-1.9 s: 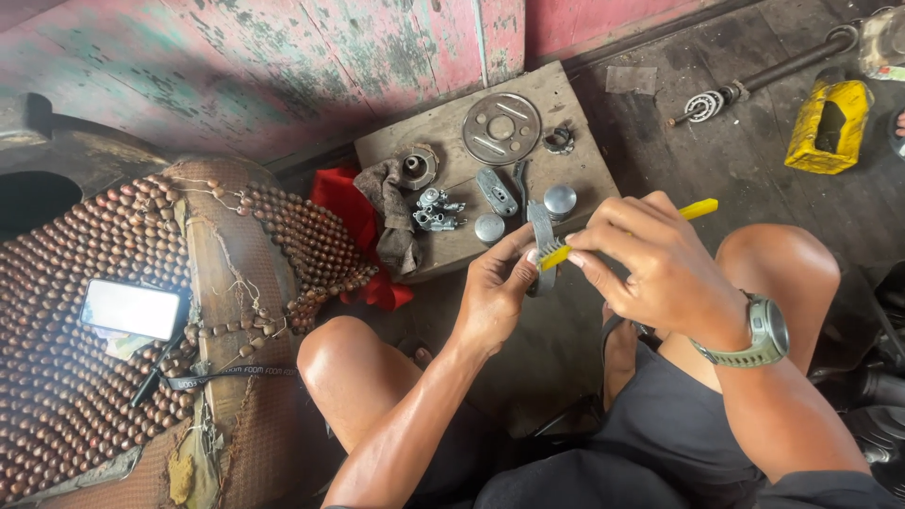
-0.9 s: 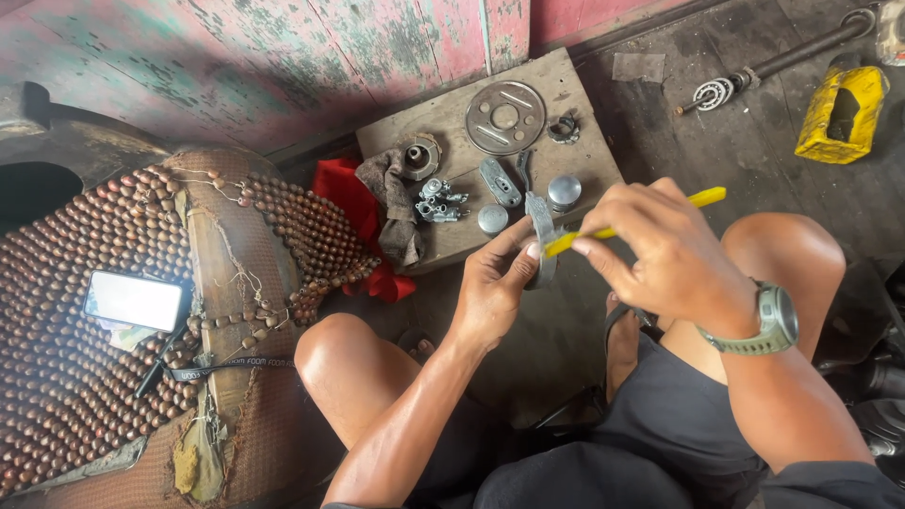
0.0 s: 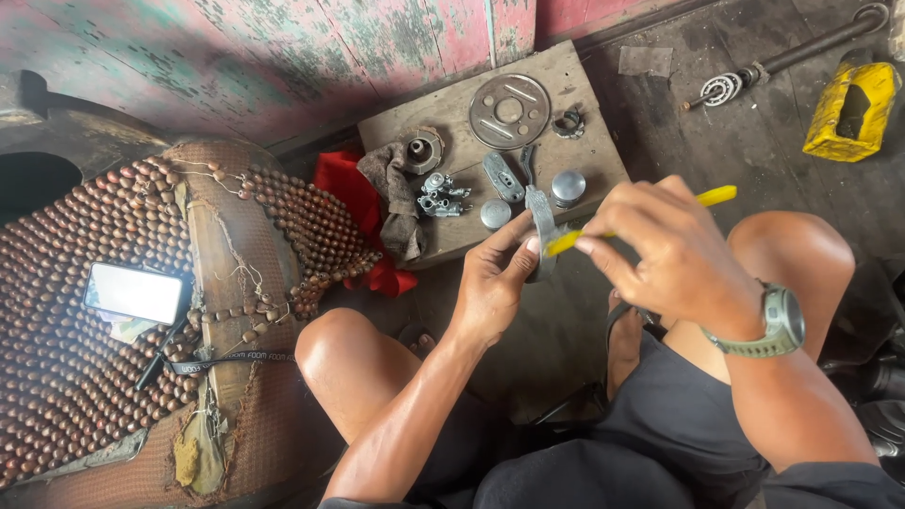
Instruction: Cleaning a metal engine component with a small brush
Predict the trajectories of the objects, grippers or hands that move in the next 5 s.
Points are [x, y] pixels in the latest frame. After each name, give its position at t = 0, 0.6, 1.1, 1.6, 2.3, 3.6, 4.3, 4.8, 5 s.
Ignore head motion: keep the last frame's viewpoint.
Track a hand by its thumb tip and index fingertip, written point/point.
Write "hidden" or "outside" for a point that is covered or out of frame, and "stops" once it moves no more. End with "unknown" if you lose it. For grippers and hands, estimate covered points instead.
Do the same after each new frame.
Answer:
small yellow-handled brush: [639, 219] [637, 219] [630, 226] [648, 212] [638, 225] [650, 154] [656, 171] [545, 164] [522, 185]
curved grey metal shoe: [543, 233] [541, 234] [548, 235] [551, 240] [587, 251] [628, 180] [631, 195] [530, 204] [509, 211]
left hand: [536, 247]/[535, 215] [535, 247]/[535, 216] [538, 252]/[538, 222] [543, 254]/[550, 219] [576, 251]/[586, 242] [618, 176]/[636, 161] [624, 187]/[648, 173] [519, 214]/[542, 184] [497, 213]/[518, 194]
right hand: [584, 242]/[592, 240] [584, 240]/[591, 241] [579, 247]/[585, 245] [596, 231]/[605, 227] [626, 248]/[623, 218] [833, 177]/[887, 156] [692, 225]/[692, 216] [577, 257]/[596, 201] [548, 256]/[557, 207]

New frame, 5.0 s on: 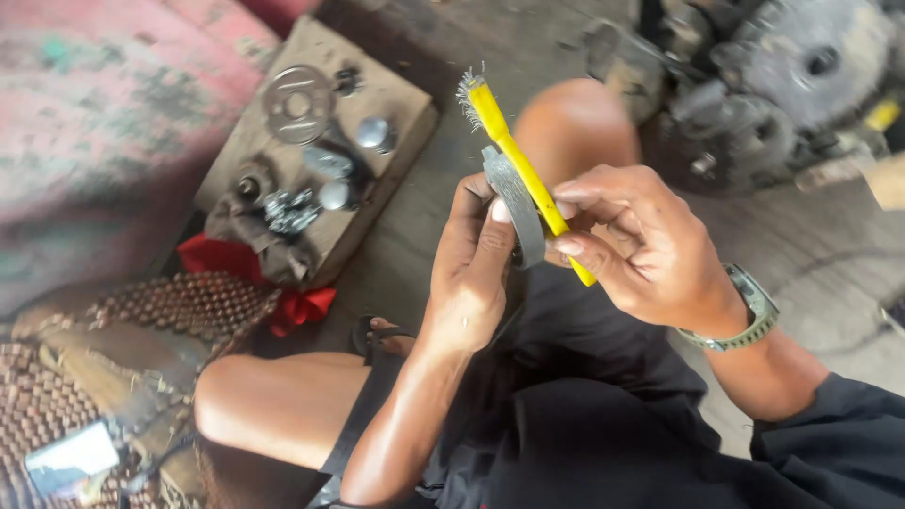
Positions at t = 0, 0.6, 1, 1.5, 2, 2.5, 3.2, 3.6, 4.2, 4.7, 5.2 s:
small yellow-handled brush: [527, 174] [586, 164] [611, 208] [620, 231] [657, 215] [598, 225] [480, 244] [466, 255] [472, 249] [484, 248] [543, 232]
curved grey metal shoe: [516, 205] [518, 224] [529, 234] [543, 246] [559, 255] [531, 252] [429, 238] [412, 250] [415, 239] [430, 237] [489, 213]
left hand: [504, 209]/[523, 185] [508, 221]/[519, 209] [523, 237]/[534, 220] [535, 252]/[540, 237] [549, 256]/[558, 243] [520, 257]/[523, 239] [220, 262]/[212, 244] [141, 300]/[117, 366] [148, 290]/[106, 359] [141, 297]/[107, 361] [151, 284]/[107, 348]
right hand: [565, 249]/[571, 195] [594, 190]/[575, 162] [588, 244]/[595, 230] [581, 269]/[595, 243] [610, 244]/[635, 225] [566, 285]/[570, 243] [477, 272]/[469, 232] [461, 282]/[451, 246] [463, 275]/[457, 240] [475, 275]/[468, 238] [528, 258]/[529, 219]

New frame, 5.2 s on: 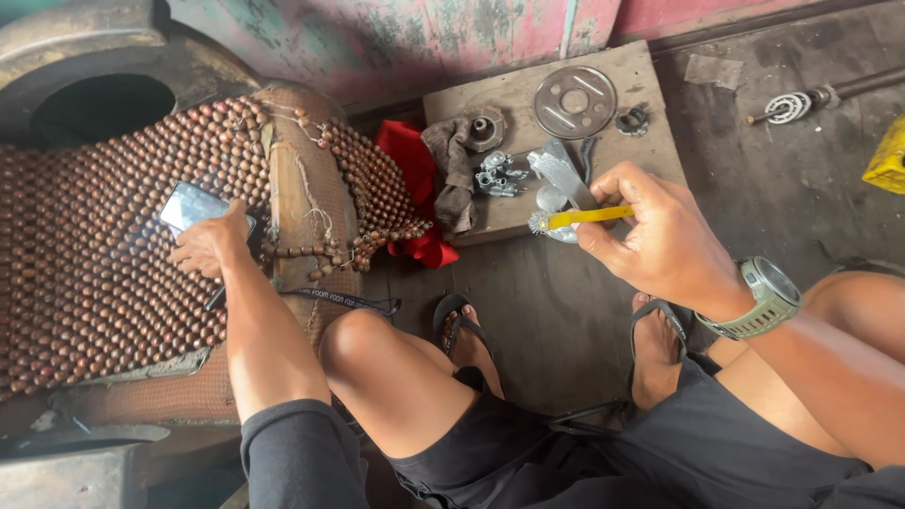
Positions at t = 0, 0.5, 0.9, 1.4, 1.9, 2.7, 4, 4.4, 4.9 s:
small yellow-handled brush: [608, 213] [666, 215] [699, 214] [692, 217] [704, 214] [713, 212] [734, 204] [715, 218] [736, 209]
curved grey metal shoe: [563, 185] [625, 184] [653, 183] [643, 192] [632, 222] [623, 221] stops
left hand: [240, 200]/[190, 244] [220, 146]/[167, 186] [612, 212]/[628, 203] [636, 220]/[649, 205] [619, 241]/[633, 219] [616, 233]/[629, 219] [614, 231]/[628, 225] stops
right hand: [587, 235]/[598, 198] [639, 235]/[659, 201] [672, 232]/[682, 204] [656, 225]/[664, 206] [668, 230]/[678, 212] [671, 227]/[686, 214] [688, 217]/[705, 207] [670, 231]/[685, 225] [688, 222]/[707, 215]

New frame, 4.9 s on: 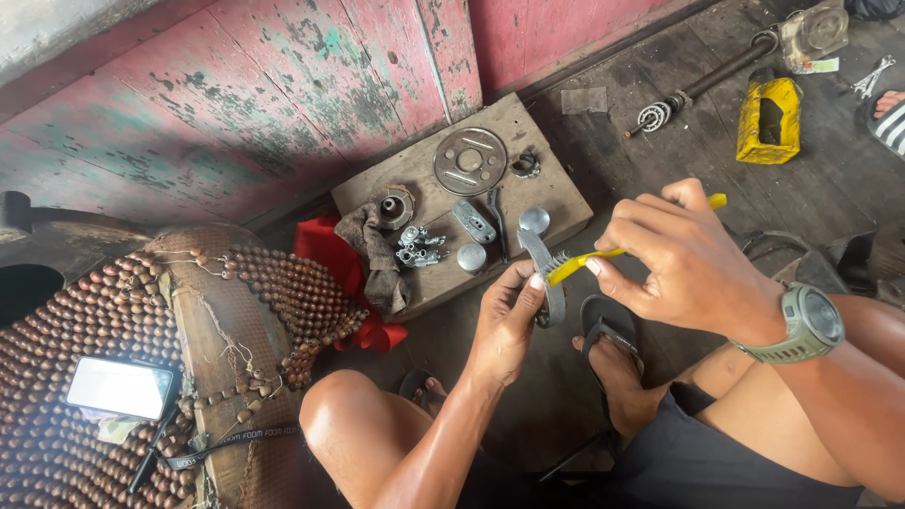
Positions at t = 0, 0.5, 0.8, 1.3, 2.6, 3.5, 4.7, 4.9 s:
small yellow-handled brush: [633, 242] [622, 258] [624, 253] [622, 256] [619, 252] [609, 250] [622, 240] [610, 258]
right hand: [597, 262]/[611, 253] [591, 279]/[600, 271] [591, 274]/[601, 267] [588, 278]/[599, 271] [584, 273]/[594, 267] [578, 274]/[585, 263] [591, 261]/[596, 251] [580, 279]/[590, 276]

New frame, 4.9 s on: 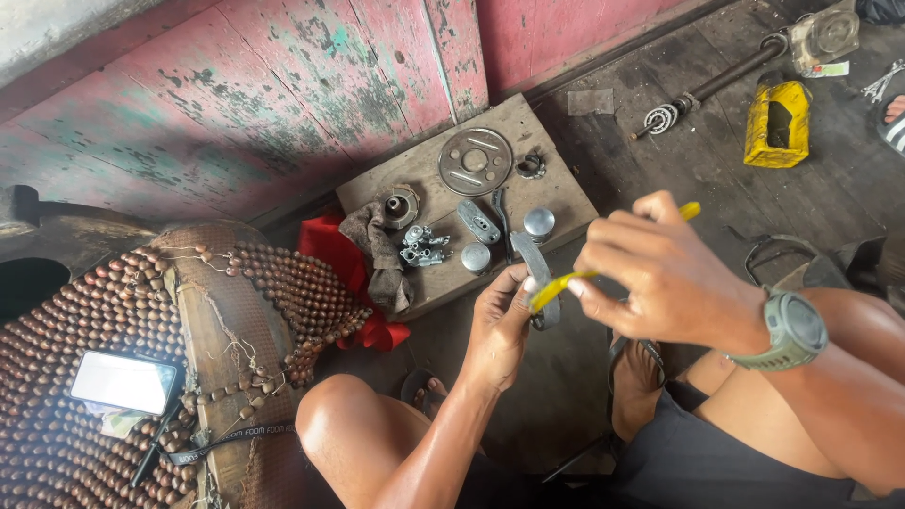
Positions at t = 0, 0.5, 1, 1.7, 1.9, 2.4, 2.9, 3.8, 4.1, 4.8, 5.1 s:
small yellow-handled brush: [612, 259] [610, 263] [628, 243] [621, 257] [629, 244] [615, 267] [624, 257] [636, 255] [641, 254] [631, 269] [631, 269]
left hand: [535, 287]/[548, 274] [535, 288]/[548, 277] [537, 286]/[551, 277] [536, 290]/[548, 275] [535, 288]/[549, 277] [536, 288]/[550, 276] [539, 295]/[549, 276] [545, 292]/[559, 281] stops
right hand: [582, 280]/[592, 277] [580, 287]/[588, 282] [597, 264]/[602, 254] [592, 279]/[596, 276] [599, 267]/[604, 258] [590, 292]/[593, 285] [592, 279]/[596, 276] [600, 277]/[605, 274] [608, 279]/[610, 271] [600, 297]/[602, 287] [600, 294]/[603, 287]

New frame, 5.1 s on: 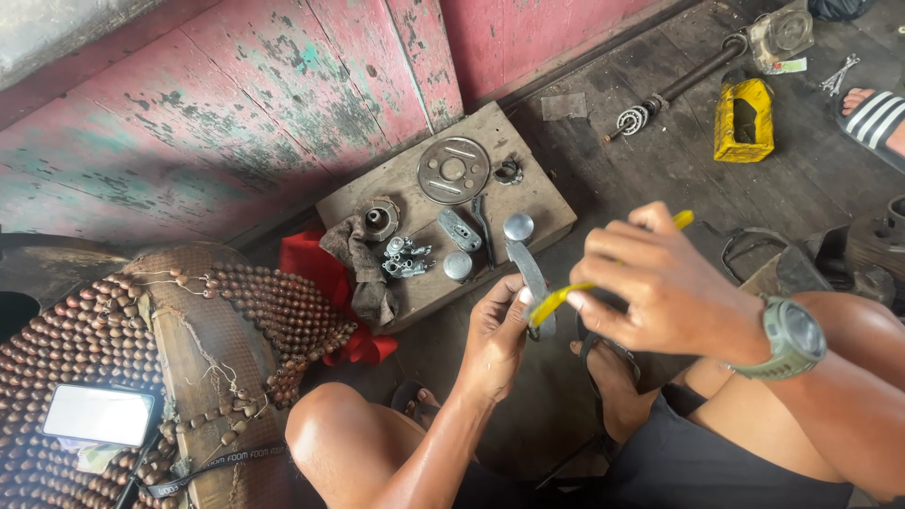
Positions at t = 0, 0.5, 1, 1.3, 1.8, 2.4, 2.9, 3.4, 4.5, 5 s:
right hand: [579, 296]/[581, 288] [581, 294]/[584, 287] [579, 306]/[578, 298] [580, 297]/[582, 289] [581, 303]/[579, 293] [576, 315]/[574, 301] [579, 306]/[579, 297] [582, 300]/[581, 288] [586, 293]/[585, 284] [583, 306]/[581, 296]

